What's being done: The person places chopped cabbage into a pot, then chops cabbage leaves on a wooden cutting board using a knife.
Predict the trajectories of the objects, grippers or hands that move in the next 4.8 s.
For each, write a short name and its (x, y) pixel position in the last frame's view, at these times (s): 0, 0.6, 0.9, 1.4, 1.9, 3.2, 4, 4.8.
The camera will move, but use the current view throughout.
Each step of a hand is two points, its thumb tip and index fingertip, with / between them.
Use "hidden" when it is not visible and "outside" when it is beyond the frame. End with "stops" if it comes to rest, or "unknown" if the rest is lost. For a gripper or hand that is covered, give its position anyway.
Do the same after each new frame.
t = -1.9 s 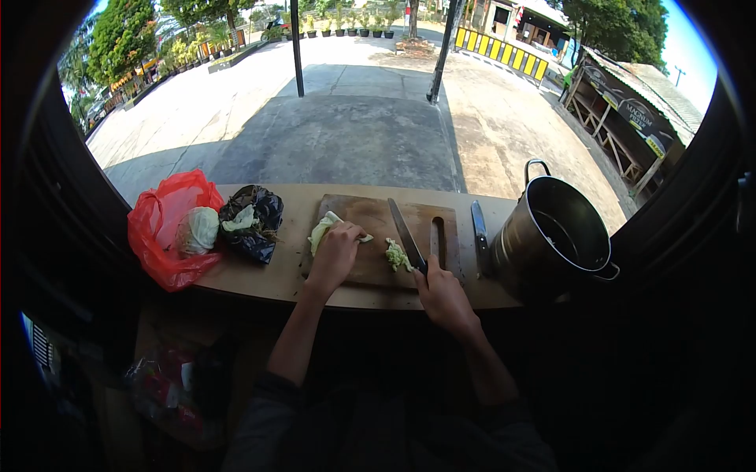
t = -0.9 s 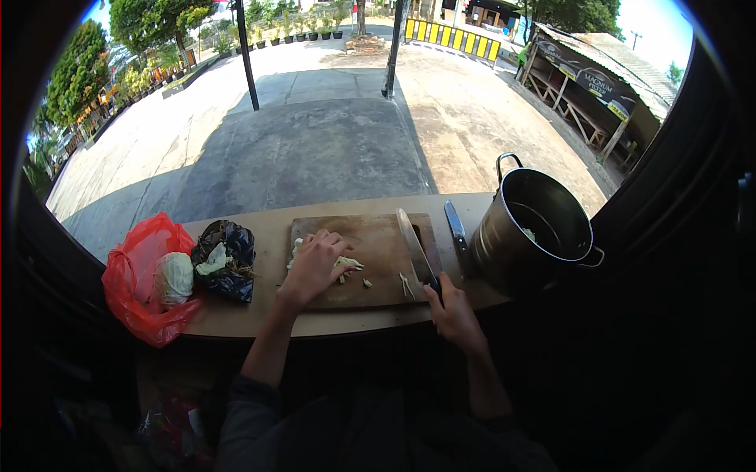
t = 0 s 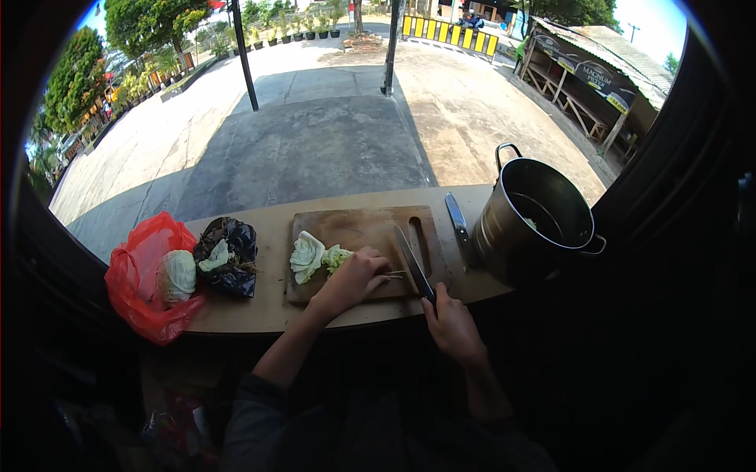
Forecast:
large black-handled kitchen knife: (412, 263) (404, 263) (400, 260) (391, 258) (390, 261) (382, 252) (375, 256) (375, 261)
left hand: (390, 279)/(386, 272) (388, 280)/(389, 272) (388, 279)/(386, 273) (386, 280)/(386, 274) (384, 281)/(385, 273) (377, 280)/(369, 273) (374, 280)/(368, 271) (371, 280)/(371, 272)
right hand: (424, 298)/(435, 301) (410, 297)/(423, 299) (408, 292)/(420, 288) (402, 298)/(413, 292) (398, 295)/(411, 291) (391, 290)/(402, 285) (384, 294)/(395, 290) (382, 296)/(395, 293)

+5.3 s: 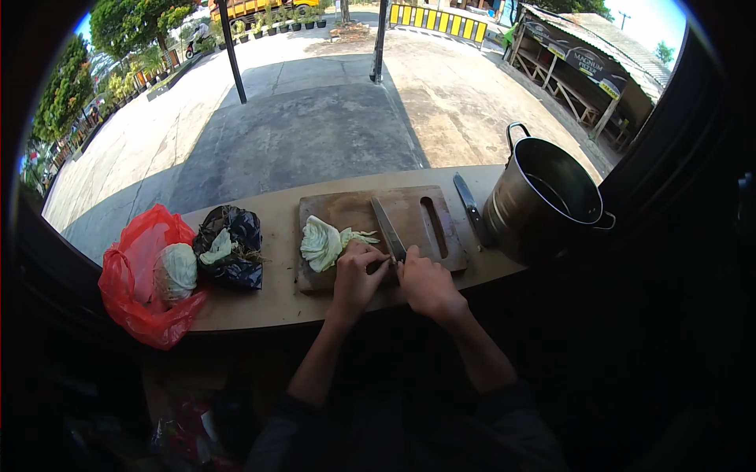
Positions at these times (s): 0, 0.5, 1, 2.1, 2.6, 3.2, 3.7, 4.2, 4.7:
large black-handled kitchen knife: (390, 234) (385, 234) (395, 234) (385, 229) (387, 238) (379, 229) (378, 230) (373, 228) (379, 242)
pile of chopped cabbage: (357, 238) (357, 238) (365, 241) hidden (386, 259) (379, 260) (392, 266) stops
left hand: (387, 264)/(385, 256) (386, 264)/(383, 256) (368, 241)/(370, 231) (385, 262)/(385, 252) (379, 257)/(379, 246) (377, 260)/(377, 250) stops

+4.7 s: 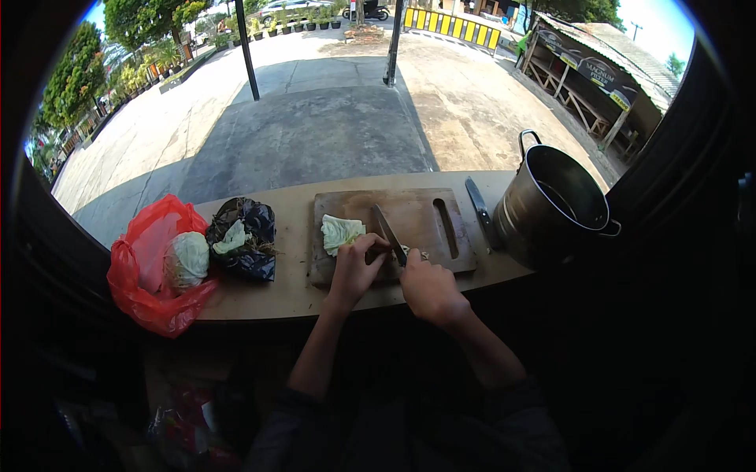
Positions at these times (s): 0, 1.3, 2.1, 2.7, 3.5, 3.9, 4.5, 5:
large black-handled kitchen knife: (392, 240) (383, 226) (391, 238) (383, 231) (399, 227) (402, 225) (400, 224) (394, 235)
pale green cabbage leaves: (341, 234) (341, 234) (341, 234) (341, 234) (326, 230) (326, 230) (337, 234) (337, 234)
pile of chopped cabbage: (413, 253) (413, 253) (413, 253) (413, 253) (378, 238) (394, 235) (408, 243) (409, 248)
left hand: (385, 255)/(386, 245) (383, 254)/(383, 243) (386, 261)/(385, 252) (383, 257)/(380, 250) (367, 249)/(362, 235) (373, 249)/(368, 240) (385, 249)/(382, 241) (386, 253)/(386, 243)
right hand: (410, 276)/(416, 267) (401, 266)/(407, 258) (413, 276)/(417, 265) (398, 269)/(408, 262) (407, 260)/(419, 259) (412, 259)/(424, 257) (411, 259)/(423, 258) (413, 267)/(419, 260)

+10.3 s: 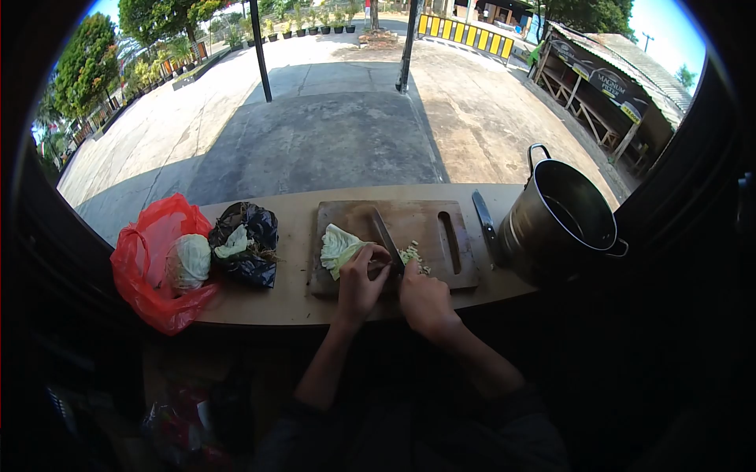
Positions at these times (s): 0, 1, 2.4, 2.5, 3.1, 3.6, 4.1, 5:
right hand: (408, 284)/(414, 277) (412, 279)/(415, 274) (413, 278)/(417, 271) (419, 280)/(423, 270) (415, 275)/(419, 269) (419, 271)/(425, 267) (420, 283)/(427, 275) (416, 276)/(422, 270)

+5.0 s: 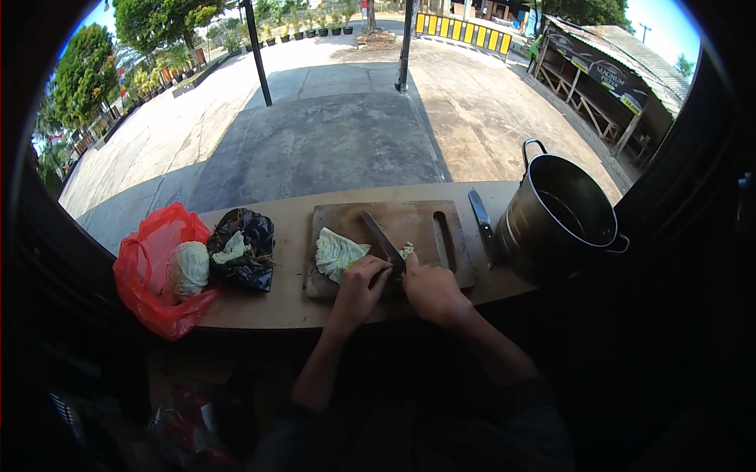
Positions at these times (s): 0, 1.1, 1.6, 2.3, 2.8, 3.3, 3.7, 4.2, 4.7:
large black-handled kitchen knife: (384, 243) (400, 242) (405, 234) (401, 264) (426, 240) (433, 252) (417, 254) (405, 255) (442, 211)
pile of chopped cabbage: (406, 253) (406, 253) (412, 267) (421, 262) (408, 261) (410, 267) (407, 266) (402, 268) (436, 219)
left hand: (389, 274)/(387, 265) (387, 258)/(389, 251) (394, 261)/(393, 252) (418, 247)/(411, 251) (389, 255)/(388, 251) (400, 247)/(401, 242) (406, 271)/(402, 255) (397, 275)/(402, 256) (426, 220)/(438, 205)
right hand: (410, 278)/(416, 271) (417, 277)/(427, 273) (420, 274)/(425, 275) (426, 288)/(430, 269) (444, 268)/(453, 263) (449, 281)/(457, 288) (428, 288)/(436, 296) (415, 289)/(423, 297) (458, 245)/(454, 259)

